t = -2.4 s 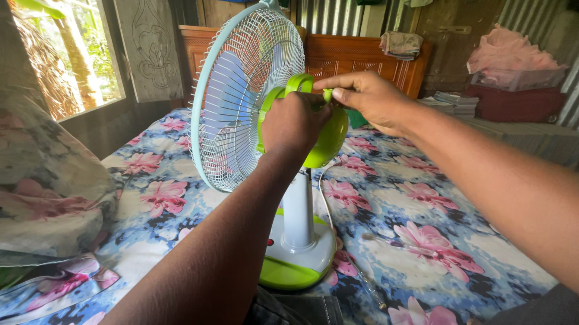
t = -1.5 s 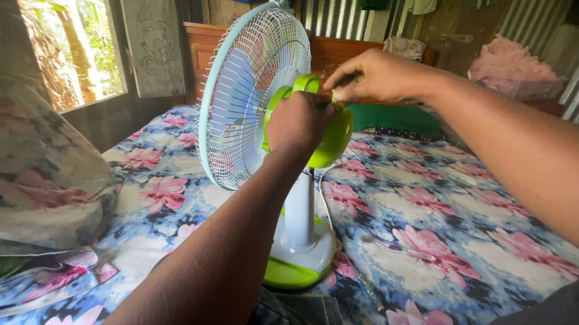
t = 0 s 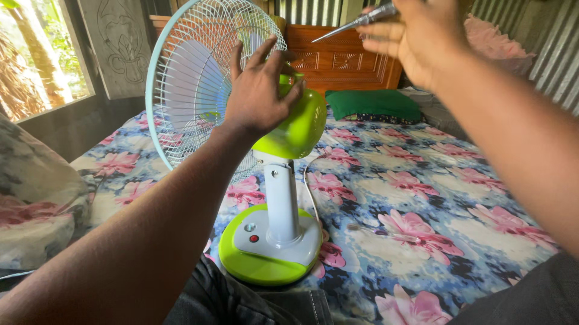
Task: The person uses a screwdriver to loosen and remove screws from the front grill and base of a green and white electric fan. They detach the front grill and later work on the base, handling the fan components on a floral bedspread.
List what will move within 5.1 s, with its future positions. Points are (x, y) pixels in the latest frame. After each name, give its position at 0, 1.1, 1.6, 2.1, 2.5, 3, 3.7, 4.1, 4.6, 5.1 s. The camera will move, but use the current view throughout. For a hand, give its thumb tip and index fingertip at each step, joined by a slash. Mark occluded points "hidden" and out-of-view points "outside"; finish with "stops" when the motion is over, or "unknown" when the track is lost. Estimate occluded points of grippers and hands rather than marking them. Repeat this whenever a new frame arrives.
silver metal screwdriver: (364, 20) (316, 31) (313, 31) (297, 38) (299, 37) (296, 39) (297, 41) (294, 40) (287, 40) (299, 39)
left hand: (302, 82)/(292, 63) (314, 89)/(303, 83) (312, 91)/(303, 83) stops
right hand: outside outside outside/(322, 3) (313, 11)/(303, 15) (309, 18)/(304, 19) (308, 21)/(304, 25) (305, 25)/(301, 27) (305, 28)/(304, 33) (307, 23)/(297, 25) (306, 17)/(305, 20)

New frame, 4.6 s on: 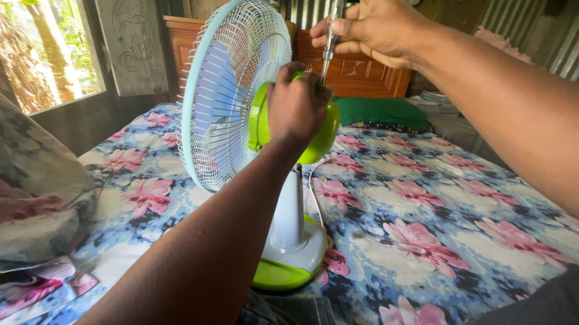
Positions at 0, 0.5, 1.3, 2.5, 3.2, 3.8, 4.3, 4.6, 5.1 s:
green and white table fan: (283, 164) (284, 165) (283, 162) (281, 162) (294, 160) (285, 160) (287, 162) (285, 164) (293, 168)
silver metal screwdriver: (331, 40) (338, 40) (339, 36) (337, 33) (355, 85) (346, 92) (364, 122) (361, 132) (369, 219)
left hand: (331, 92)/(323, 85) (331, 93)/(326, 88) (330, 90)/(326, 87) (333, 90)/(326, 83) (338, 82)/(321, 49) (205, 67)/(171, 64) (261, 107)/(208, 85) (214, 114)/(175, 106) (289, 217)/(254, 207)
right hand: (337, 24)/(326, 25) (335, 18)/(333, 22) (334, 25)/(340, 7) (332, 26)/outside (340, 93)/(343, 93) (330, 94)/(332, 100) (339, 89)/(333, 95) (339, 91)/(335, 98) (361, 215)/(359, 213)

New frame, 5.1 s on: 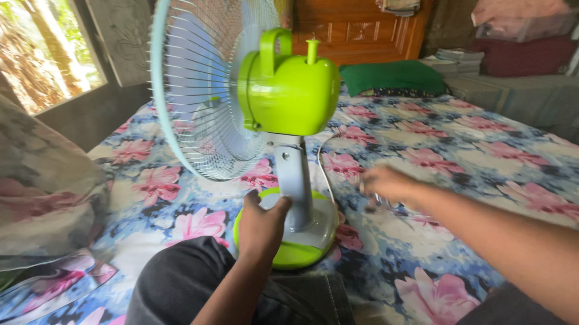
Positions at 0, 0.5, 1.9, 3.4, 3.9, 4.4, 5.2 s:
green and white table fan: (288, 149) (290, 157) (244, 151) (244, 159) (249, 158) (244, 162) (243, 162)
silver metal screwdriver: (374, 194) (389, 262) (381, 208) (356, 191) (359, 190) (353, 186) (379, 161)
left hand: (288, 200)/(254, 193) (320, 201)/(282, 192) (277, 164)/(288, 181) (307, 184)/(282, 173) (320, 184)/(296, 178) (314, 183)/(292, 171) (338, 141)/(317, 129)
right hand: (365, 190)/(363, 189) (368, 250)/(374, 243) (364, 182)/(352, 170) (364, 208)/(364, 208) (363, 203)/(365, 188) (355, 196)/(358, 183) (385, 168)/(384, 164)

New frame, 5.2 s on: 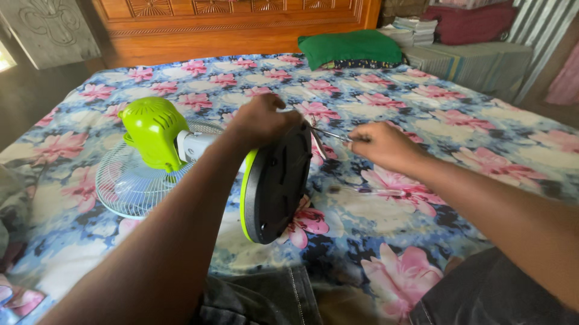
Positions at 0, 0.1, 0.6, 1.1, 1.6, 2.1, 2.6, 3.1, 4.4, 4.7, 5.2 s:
green and white table fan: (194, 146) (195, 141) (197, 143) (196, 144) (196, 144) (196, 144) (199, 140) stops
silver metal screwdriver: (346, 138) (350, 136) (343, 140) (337, 139) (337, 139) (336, 154) (328, 247) (311, 239) (313, 219) (318, 223) (307, 192)
left hand: (300, 118)/(277, 104) (308, 126)/(286, 110) (297, 139)/(290, 132) (295, 141)/(295, 130) (296, 145)/(287, 132) (294, 149)/(289, 131) (232, 218)/(235, 219) (274, 241)/(270, 229) (269, 202)/(263, 203) (271, 201)/(263, 203) (277, 202)/(264, 187)
right hand: (352, 145)/(351, 141) (354, 146)/(353, 138) (348, 151)/(345, 143) (337, 141)/(335, 144) (339, 142)/(336, 135) (335, 149)/(331, 163) (325, 255)/(330, 255) (308, 246)/(311, 235) (307, 217)/(313, 229) (309, 218)/(316, 231) (310, 198)/(313, 203)

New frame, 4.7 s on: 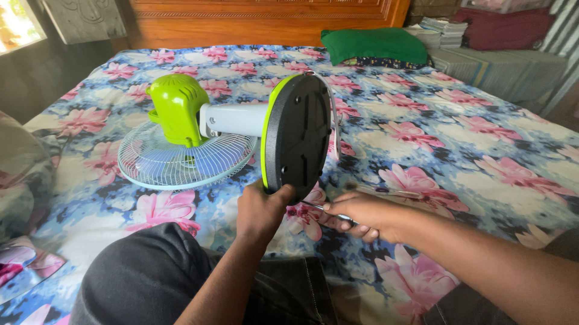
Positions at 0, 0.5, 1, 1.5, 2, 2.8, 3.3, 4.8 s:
silver metal screwdriver: (335, 214) (328, 181) (328, 183) (350, 195) (350, 195) (349, 187) (346, 188) (356, 154)
left hand: (289, 188)/(280, 189) (296, 188)/(282, 173) (297, 190)/(285, 176) (303, 200)/(289, 182) (300, 210)/(295, 202) (292, 198)/(286, 200) (289, 199)/(286, 201) (293, 215)/(290, 205)
right hand: (326, 208)/(332, 222) (331, 186)/(333, 192) (327, 188)/(325, 191) (347, 199)/(343, 204) (353, 205)/(347, 194) (347, 191)/(340, 182) (343, 187)/(339, 186) (355, 160)/(352, 155)

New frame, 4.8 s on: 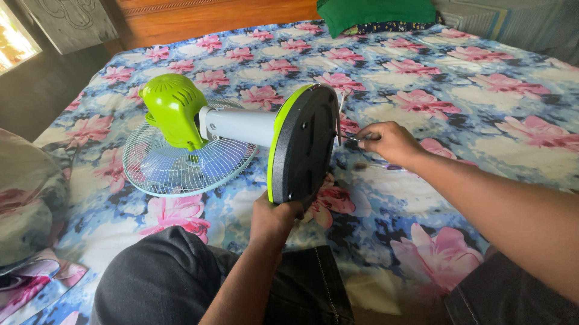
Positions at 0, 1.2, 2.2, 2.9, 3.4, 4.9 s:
green and white table fan: (219, 124) (216, 124) (218, 119) (207, 106) (215, 92) (232, 91)
silver metal screwdriver: (362, 137) (370, 168) (364, 91) (382, 120) (371, 131) (373, 159)
left hand: (299, 210)/(296, 199) (299, 209)/(293, 196) (228, 115)/(270, 115) (232, 110)/(242, 109) (249, 114)/(241, 101) (262, 126)/(215, 97)
right hand: (361, 144)/(358, 139) (363, 168)/(362, 166) (341, 95)/(343, 74) (358, 123)/(357, 125) (356, 145)/(355, 144) (358, 136)/(357, 137)

